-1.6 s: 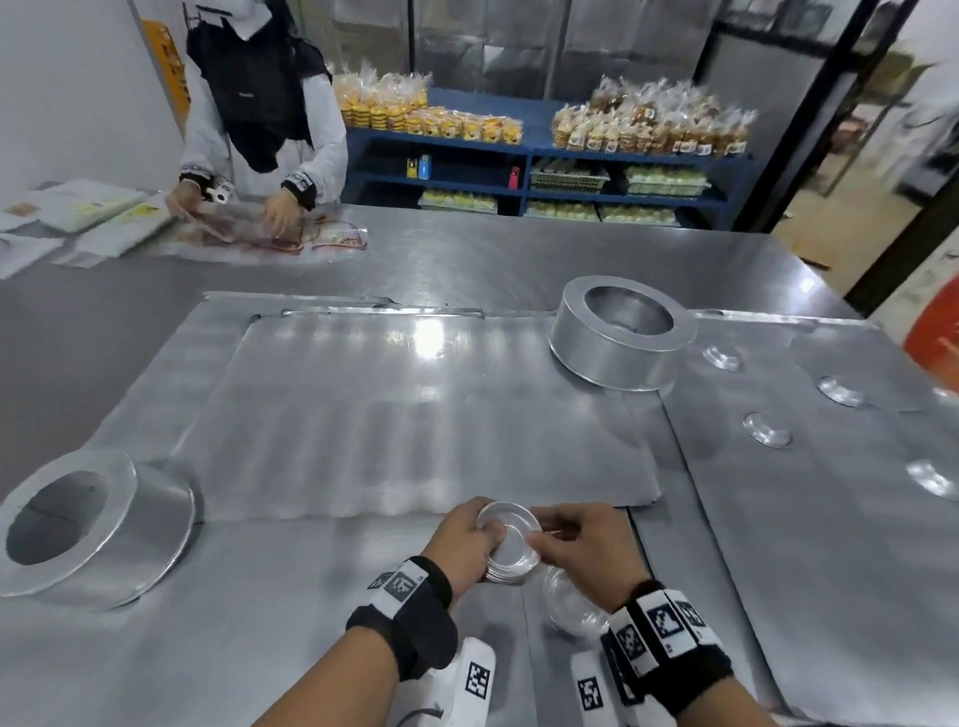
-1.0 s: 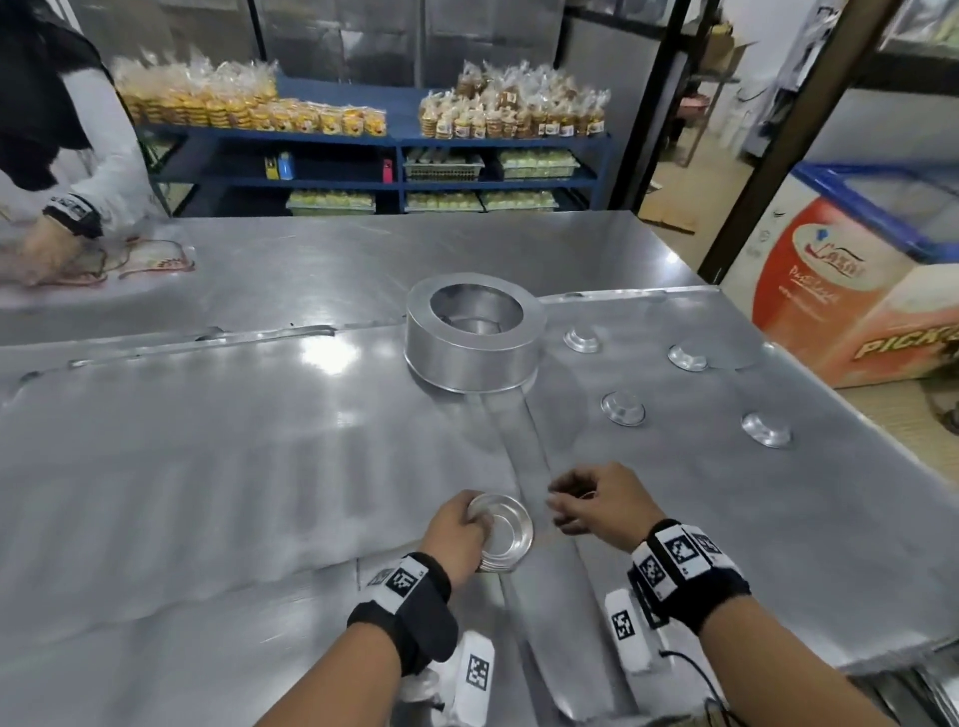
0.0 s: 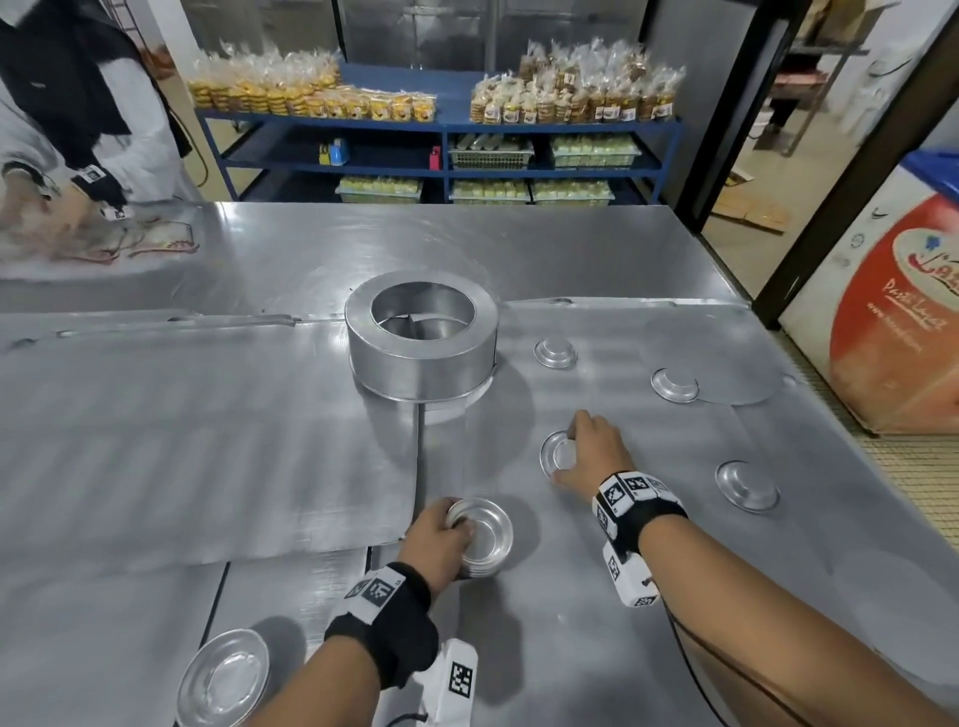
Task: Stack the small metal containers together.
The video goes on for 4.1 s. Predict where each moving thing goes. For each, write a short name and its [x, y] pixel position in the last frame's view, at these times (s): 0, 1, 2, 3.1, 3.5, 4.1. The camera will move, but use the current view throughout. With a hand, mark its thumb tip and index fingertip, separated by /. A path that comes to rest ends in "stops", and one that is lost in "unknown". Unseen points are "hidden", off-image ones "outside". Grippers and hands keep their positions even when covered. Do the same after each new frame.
stack of small metal tins: [479, 537] [482, 593] [554, 534] [561, 553] [558, 545] [537, 535]
small round metal tin: [560, 454] [484, 578] hidden hidden hidden hidden
small round metal tin: [746, 484] [746, 484] [734, 478] [594, 506] [555, 530] hidden
left hand: [474, 526]/[480, 513] [486, 580]/[494, 560] [553, 537]/[555, 517] [569, 493]/[576, 514] [552, 531]/[561, 519] [537, 530]/[540, 517]
right hand: [555, 473]/[573, 437] [471, 633]/[515, 577] [721, 492]/[759, 465] [586, 547]/[627, 492] [572, 580]/[594, 523] [589, 542]/[580, 494]

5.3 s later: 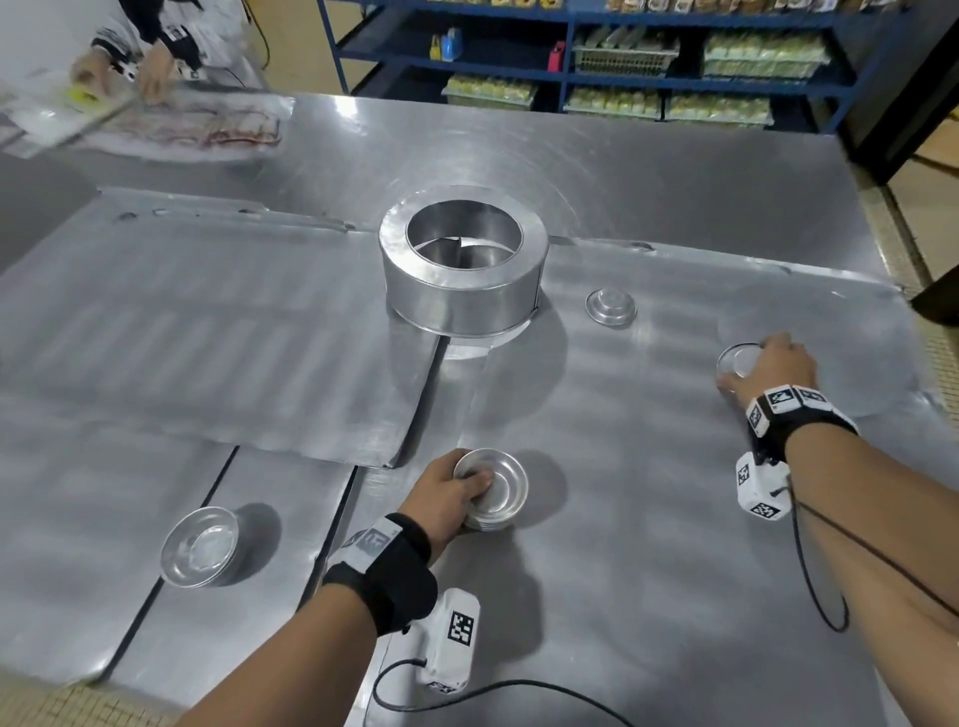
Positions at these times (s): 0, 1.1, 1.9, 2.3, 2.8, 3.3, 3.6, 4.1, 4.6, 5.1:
stack of small metal tins: [491, 489] [439, 516] [434, 488] [446, 460] [448, 454] [449, 468] [434, 483] [403, 517] [319, 507] [186, 507]
small round metal tin: [743, 363] [395, 526] hidden hidden hidden hidden hidden hidden hidden hidden
small round metal tin: [610, 307] [610, 307] [610, 307] [610, 307] [601, 304] [582, 323] [526, 370] [393, 485] [317, 498] hidden
left hand: [487, 482]/[493, 469] [453, 480]/[458, 474] [436, 489]/[441, 465] [446, 459]/[450, 438] [450, 453]/[451, 435] [451, 466]/[454, 445] [441, 477]/[444, 458] [409, 465]/[430, 473] [329, 501]/[345, 478] [183, 506]/[195, 481]
right hand: [723, 379]/[768, 357] [434, 552]/[476, 492] [540, 462]/[535, 446] [592, 352]/[602, 335] [590, 320]/[622, 299] [569, 345]/[598, 299] [505, 396]/[542, 343] [380, 533]/[426, 469] [305, 563]/[340, 474] [240, 508]/[252, 486]

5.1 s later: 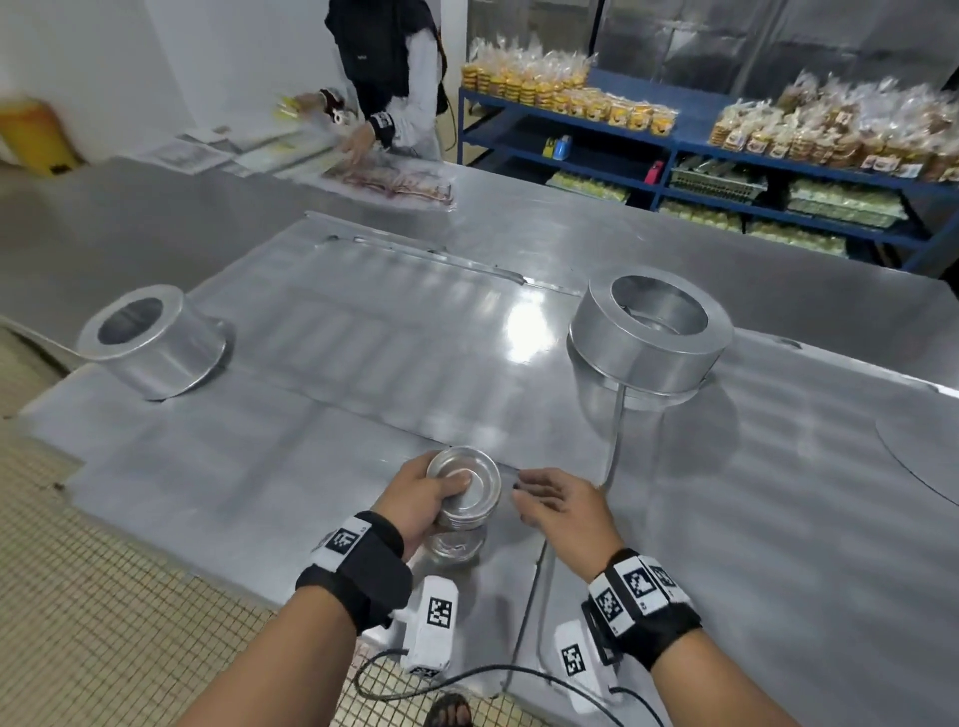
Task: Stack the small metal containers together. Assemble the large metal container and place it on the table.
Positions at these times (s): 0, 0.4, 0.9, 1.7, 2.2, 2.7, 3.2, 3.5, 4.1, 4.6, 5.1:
stack of small metal tins: [463, 486] [377, 511] [376, 523] [480, 438] [481, 313] [507, 242] [516, 258] stops
stack of small metal tins: [454, 543] [453, 530] [456, 533] [556, 449] [534, 324] [543, 253] [551, 264] stops
left hand: [466, 483]/[468, 465] [381, 507]/[382, 496] [362, 533]/[378, 514] [469, 445]/[483, 424] [471, 312]/[479, 300] [500, 245]/[498, 240] [513, 256]/[505, 256] [514, 250]/[503, 248] [568, 232]/[569, 224] [627, 293]/[603, 280] [619, 286]/[602, 269]
right hand: [513, 496]/[517, 479] [461, 529]/[470, 518] [463, 545]/[474, 524] [566, 460]/[576, 452] [538, 331]/[550, 329] [544, 258]/[546, 262] [557, 260]/[563, 270] [548, 254]/[557, 262] [610, 235]/[620, 239] [688, 320]/[715, 333] [713, 321]/[754, 325]

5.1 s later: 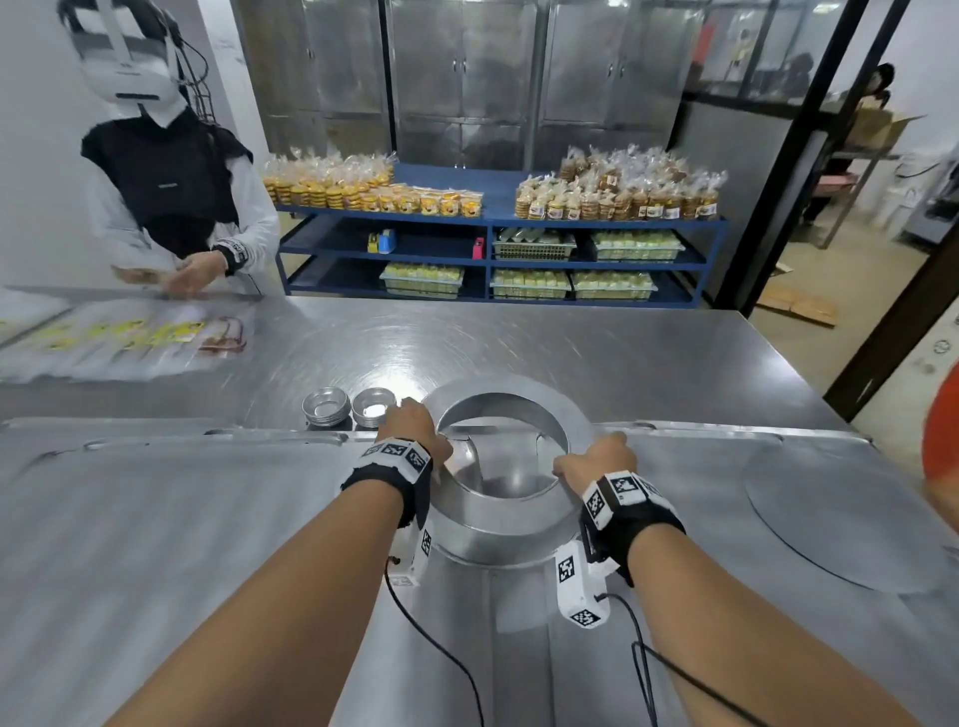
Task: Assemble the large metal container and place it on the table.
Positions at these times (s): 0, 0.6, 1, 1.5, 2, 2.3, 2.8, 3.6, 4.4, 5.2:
large metal cake pan ring: [502, 469] [515, 509] [449, 619] outside outside outside outside outside stops
flat round metal disc: [847, 519] [847, 519] [847, 519] [847, 519] [847, 519] [847, 519] [847, 519] [847, 519] [833, 525] [870, 474]
left hand: [439, 450]/[416, 428] [345, 427]/[373, 462] outside/[232, 624] outside outside outside outside [720, 687]/[667, 662] [831, 528]/[750, 479] [835, 494]/[767, 433]
right hand: [559, 463]/[604, 451] [616, 548]/[676, 517] outside/[658, 667] outside outside outside outside outside [891, 543]/[931, 531] [937, 529]/outside

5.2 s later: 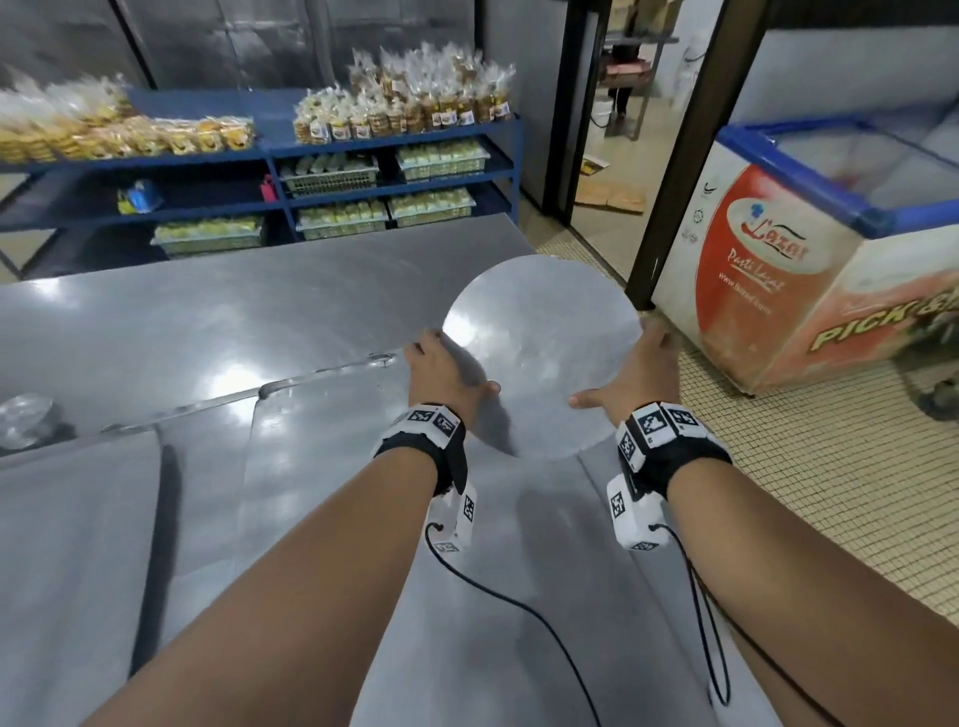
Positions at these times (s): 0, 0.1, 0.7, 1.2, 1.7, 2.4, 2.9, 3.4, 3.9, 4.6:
large metal cake pan ring: outside outside outside outside outside outside outside [117, 531] [190, 379] [221, 304]
flat round metal disc: [541, 357] [529, 351] outside outside outside outside outside outside [126, 401] [180, 315]
left hand: [498, 386]/[438, 341] [481, 381]/[416, 331] outside outside outside outside outside outside [20, 491]/[43, 485] [144, 360]/[128, 366]
right hand: [570, 397]/[641, 331] [556, 397]/[632, 327] outside/[93, 503] outside outside outside outside [133, 634]/[136, 582] [218, 432]/[204, 405] [223, 336]/[216, 325]

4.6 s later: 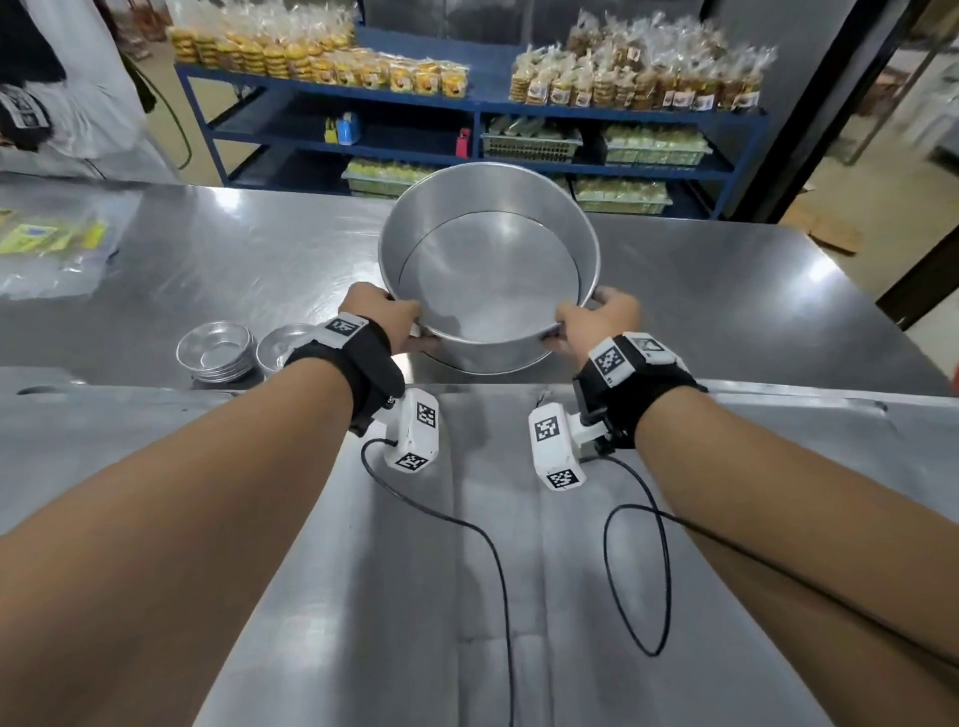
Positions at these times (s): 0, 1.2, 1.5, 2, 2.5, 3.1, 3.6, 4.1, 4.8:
large metal cake pan ring: [489, 267] [486, 290] stops
flat round metal disc: [489, 276] [496, 320] stops
left hand: [444, 322]/[415, 322] [431, 479]/[407, 492] outside unknown
right hand: [556, 321]/[557, 305] [551, 469]/[536, 458] outside/[332, 726] unknown

